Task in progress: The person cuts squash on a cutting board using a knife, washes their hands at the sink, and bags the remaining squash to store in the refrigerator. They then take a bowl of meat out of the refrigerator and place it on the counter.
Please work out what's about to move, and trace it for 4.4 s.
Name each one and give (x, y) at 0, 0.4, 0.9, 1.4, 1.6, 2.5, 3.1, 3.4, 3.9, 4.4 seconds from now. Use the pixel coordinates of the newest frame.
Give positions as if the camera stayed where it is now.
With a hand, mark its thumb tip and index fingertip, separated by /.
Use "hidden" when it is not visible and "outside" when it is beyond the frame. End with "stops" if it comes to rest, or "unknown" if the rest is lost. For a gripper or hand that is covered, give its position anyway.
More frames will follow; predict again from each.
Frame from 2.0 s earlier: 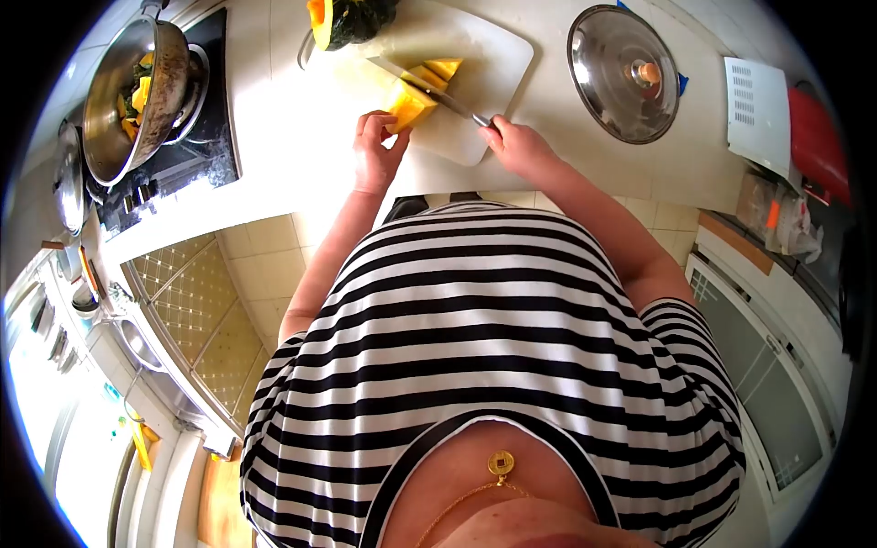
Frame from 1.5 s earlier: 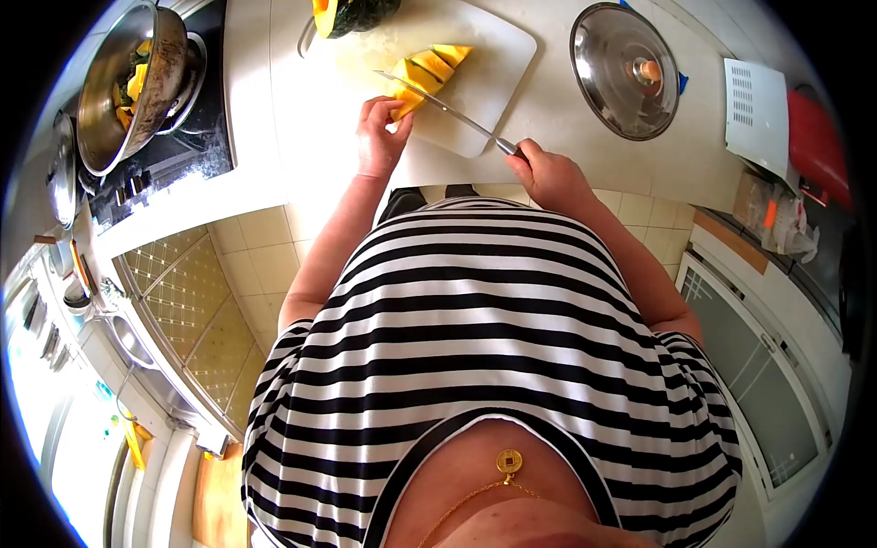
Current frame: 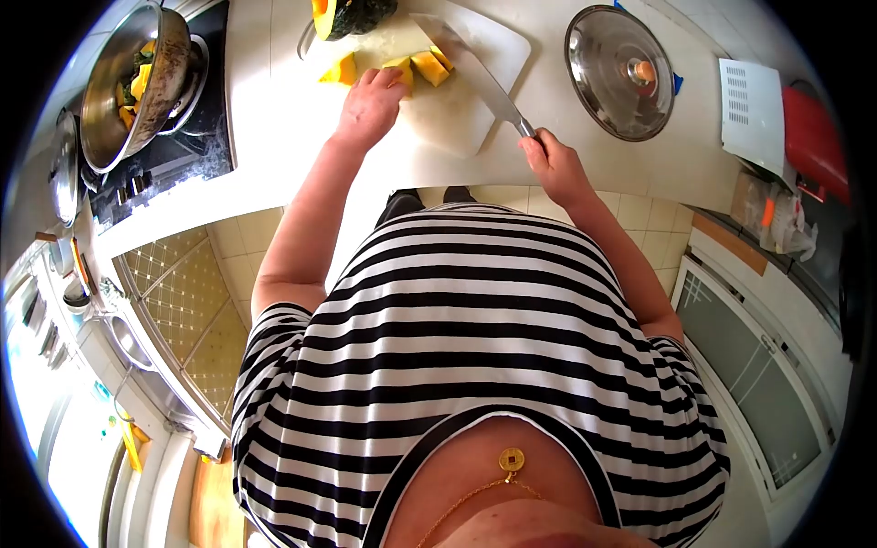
cleaver with wooden handle: (480, 79) (453, 90) (450, 100) (433, 94) (417, 87) (486, 88) (455, 82) (457, 78) (465, 82) (403, 109)
cut yellow squash pieces: (411, 70) (406, 73) (411, 70) (410, 67) (411, 66) (426, 58) (417, 58) (409, 64) stops
yellow squash chunk: (340, 71) (340, 71) (340, 71) (340, 71) (340, 71) (340, 71) (340, 71) (340, 71) (339, 75) (344, 96)
left hand: (397, 98)/(407, 87) (416, 92)/(379, 82) (392, 98)/(380, 87) (388, 97)/(379, 87) (378, 96)/(370, 86) (419, 77)/(412, 67) (417, 77)/(412, 68) (417, 84)/(413, 71) (347, 91)/(329, 73) (350, 110)/(333, 93)
right hand: (526, 141)/(529, 149) (508, 147)/(520, 150) (509, 150)/(522, 155) (483, 131)/(502, 136) (471, 129)/(488, 132) (539, 146)/(548, 154) (499, 126)/(518, 135) (499, 126)/(510, 134) (513, 144)/(522, 149) (462, 156)/(476, 163)

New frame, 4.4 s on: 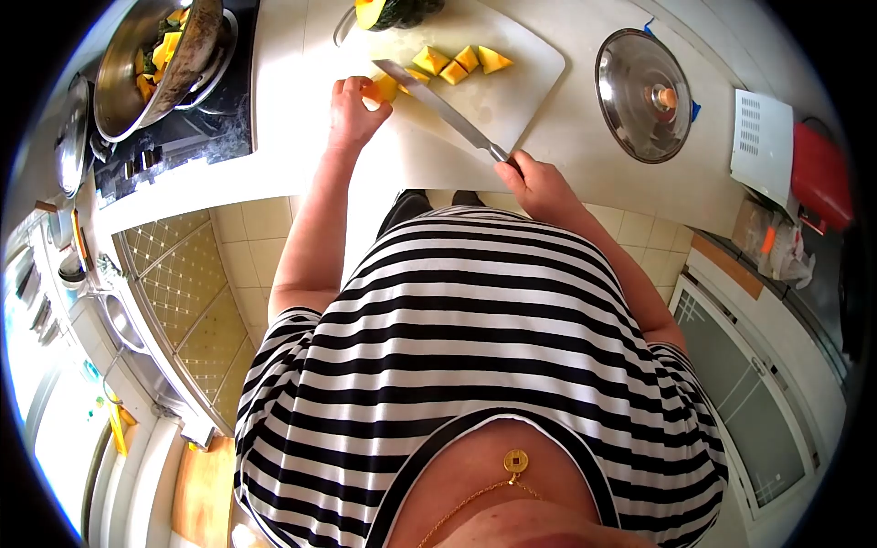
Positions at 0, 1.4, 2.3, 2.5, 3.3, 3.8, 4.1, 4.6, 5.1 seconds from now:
cleaver with wooden handle: (445, 111) (488, 127) (468, 108) (451, 93) outside (546, 95) (520, 95) (499, 104) (516, 100)
cut yellow squash pieces: (452, 67) (452, 67) (452, 67) (452, 67) (452, 67) (452, 67) (473, 60) (463, 68) (477, 57)
yellow squash chunk: (380, 89) (399, 88) (398, 71) (385, 60) (131, 90) hidden hidden hidden hidden
left hand: (385, 105)/(368, 85) (402, 104)/(399, 62) (408, 96)/(389, 62) (397, 80)/(372, 54) (147, 76)/(129, 80) (432, 88)/(410, 38) (472, 83)/(451, 42) (453, 73)/(441, 52) (468, 65)/(457, 40)
right hand: (501, 164)/(511, 173) (536, 182)/(544, 199) (517, 155)/(530, 174) (510, 140)/(526, 161) outside/(488, 8) (566, 148)/(554, 165) (545, 137)/(540, 156) (525, 140)/(523, 158) (549, 142)/(545, 162)

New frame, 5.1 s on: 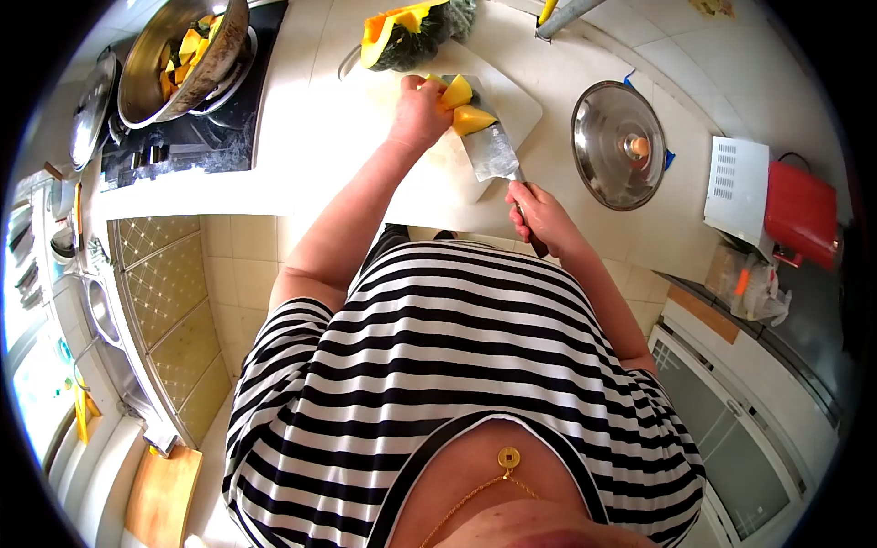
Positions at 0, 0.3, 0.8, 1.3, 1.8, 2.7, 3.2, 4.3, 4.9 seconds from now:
cleaver with wooden handle: (486, 144) (466, 90) (201, 8) (450, 41) (516, 120) (472, 116) (438, 119) hidden hidden
cut yellow squash pieces: (460, 104) (437, 46) (195, 45) (195, 45) (195, 45) (195, 45) (195, 45) (195, 45) hidden
left hand: (450, 111)/(443, 87) (422, 54)/(406, 29) (165, 47)/(152, 41) (377, 139)/(381, 120) (419, 144)/(427, 135) (148, 85)/(218, 37) (167, 174)/(237, 120) (202, 444)/(199, 420) (156, 434)/(150, 413)
right hand: (514, 183)/(510, 202) (508, 127)/(506, 156) (213, 19)/(231, 30) (505, 110)/(504, 125) (537, 192)/(543, 175) (505, 171)/(516, 148) (448, 190)/(447, 160) (166, 330)/(156, 328) (101, 326)/(103, 325)

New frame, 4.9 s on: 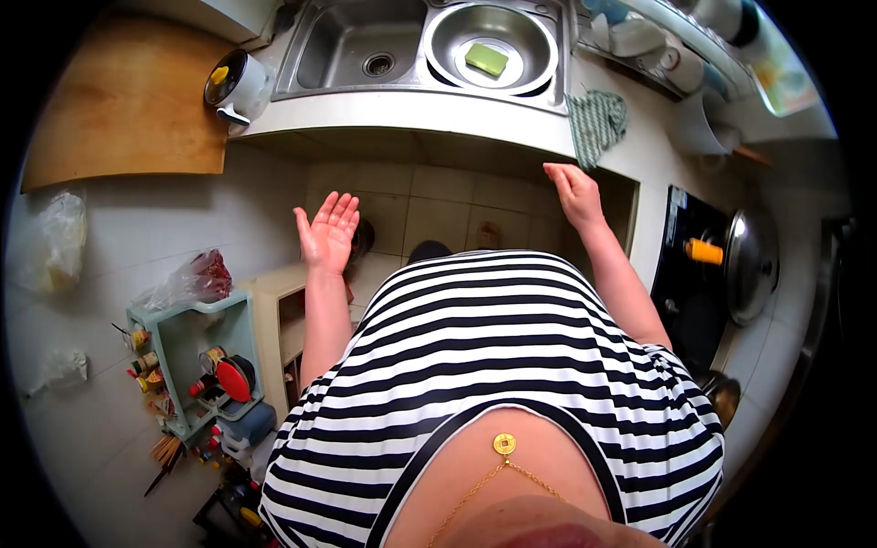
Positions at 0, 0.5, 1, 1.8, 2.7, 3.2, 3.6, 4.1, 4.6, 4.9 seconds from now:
left hand: (295, 207)/(337, 194) (294, 91)/(327, 87) outside outside outside/(377, 1) outside (375, 60)/(378, 52) outside outside (451, 2)/outside
right hand: (554, 171)/(549, 167) (501, 63)/(502, 59) outside outside outside outside (427, 41)/(438, 41) outside outside (569, 168)/(570, 167)

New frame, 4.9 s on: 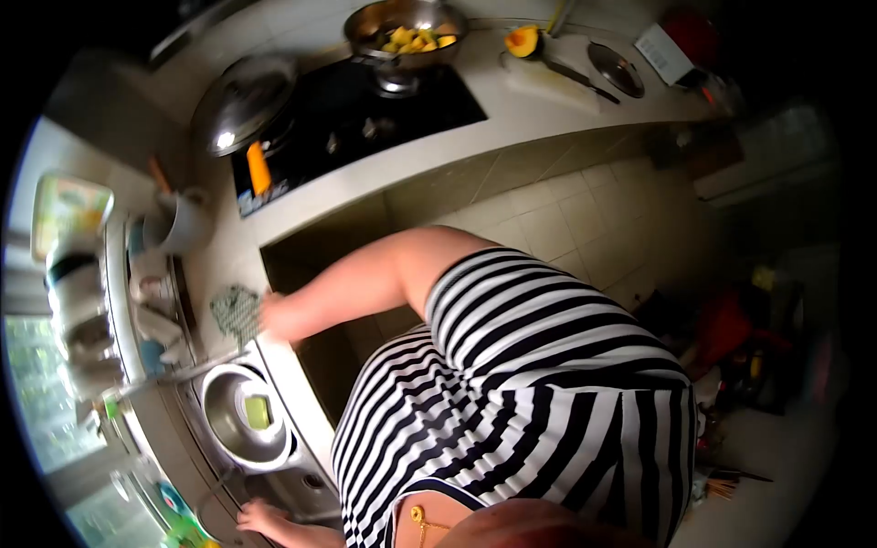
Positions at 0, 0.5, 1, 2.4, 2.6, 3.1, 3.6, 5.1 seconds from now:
left hand: (234, 485)/(225, 481) (393, 299)/(379, 288) (467, 172)/(463, 161) (642, 133)/(638, 126) (660, 124)/(659, 118) (709, 145)/(706, 145) (730, 169)/(730, 169) (766, 284)/(763, 286)
right hand: (282, 362)/(281, 357) (571, 275)/(576, 276) (593, 292)/(589, 299) (673, 241)/(669, 246) (677, 233)/(673, 237) (679, 251)/(678, 253) (705, 257)/(700, 264) (714, 225)/(709, 223)

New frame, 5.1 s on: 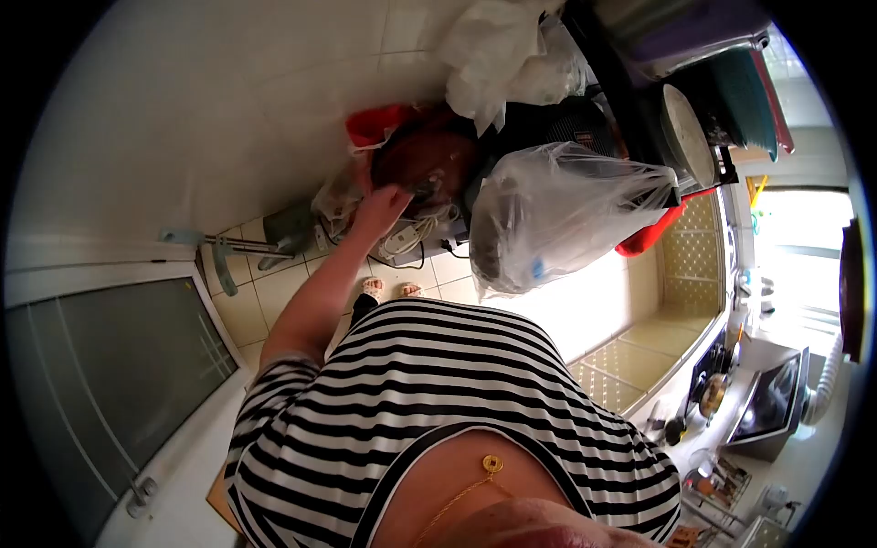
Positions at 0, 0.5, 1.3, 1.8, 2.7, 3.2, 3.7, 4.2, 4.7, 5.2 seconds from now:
translucent white plastic bag: (482, 66) (483, 71) (467, 83) (456, 281) (611, 424) (638, 426) (684, 410) (681, 443) (681, 455) (695, 467)
left hand: (408, 200)/(401, 197) (478, 115)/(471, 111) (422, 134)/(413, 137) (437, 306)/(432, 299) (621, 394)/(618, 393) (656, 395)/(652, 385) (669, 399)/(668, 396) (679, 411)/(673, 407) (684, 434)/(685, 437) (690, 449)/(690, 452)
right hand: (526, 345)/(525, 348) (522, 381)/(520, 384) (513, 384)/(510, 386) (499, 310)/(477, 311) (608, 441)/(613, 432) (633, 432)/(628, 427) (666, 409)/(662, 409) (669, 458)/(666, 455) (655, 465)/(657, 467) (677, 483)/(670, 483)

